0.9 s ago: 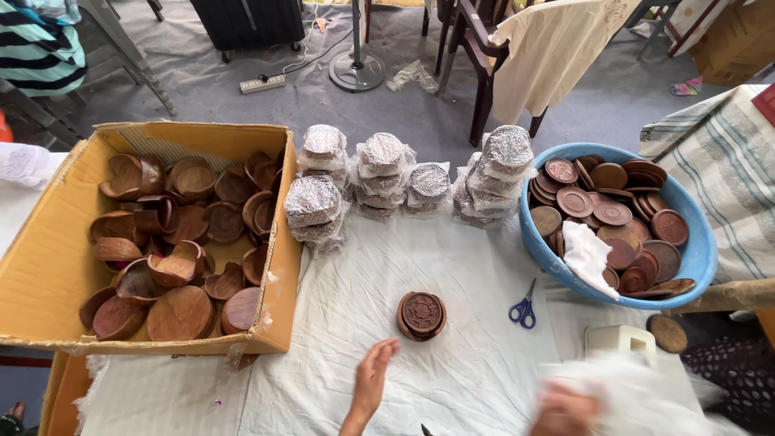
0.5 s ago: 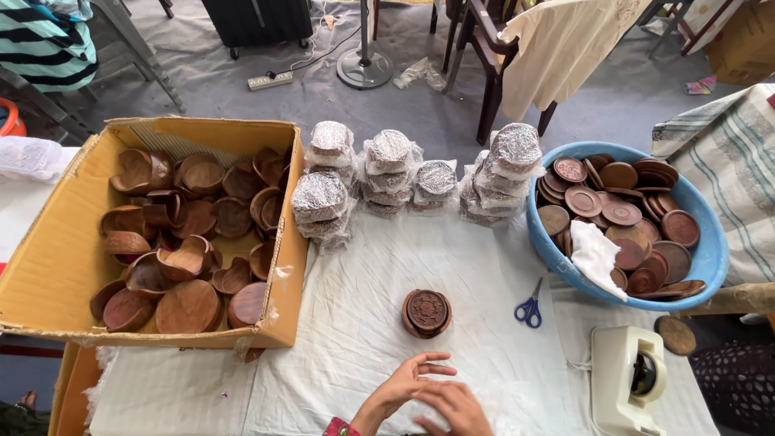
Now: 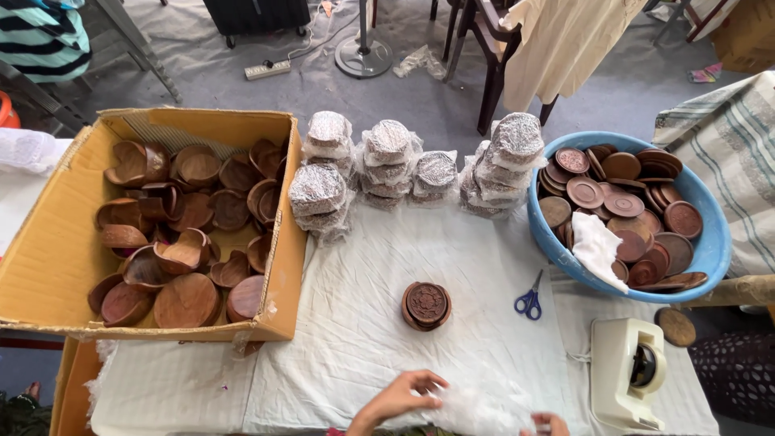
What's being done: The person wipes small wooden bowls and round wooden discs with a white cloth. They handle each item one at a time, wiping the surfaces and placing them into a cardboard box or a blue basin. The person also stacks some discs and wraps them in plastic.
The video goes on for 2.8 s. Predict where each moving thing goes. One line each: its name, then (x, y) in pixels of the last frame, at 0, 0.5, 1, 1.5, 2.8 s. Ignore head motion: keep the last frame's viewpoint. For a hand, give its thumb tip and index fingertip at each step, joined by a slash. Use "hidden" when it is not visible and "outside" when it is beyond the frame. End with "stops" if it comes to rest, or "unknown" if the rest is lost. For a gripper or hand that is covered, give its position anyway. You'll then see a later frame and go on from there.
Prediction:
clear plastic wrap sheet: (482, 405) (445, 388) (449, 343) (450, 346) (454, 369)
left hand: (441, 409)/(448, 391) (396, 354)/(400, 343) (410, 342)/(414, 329) (413, 327)/(423, 321) (389, 347)/(367, 303)

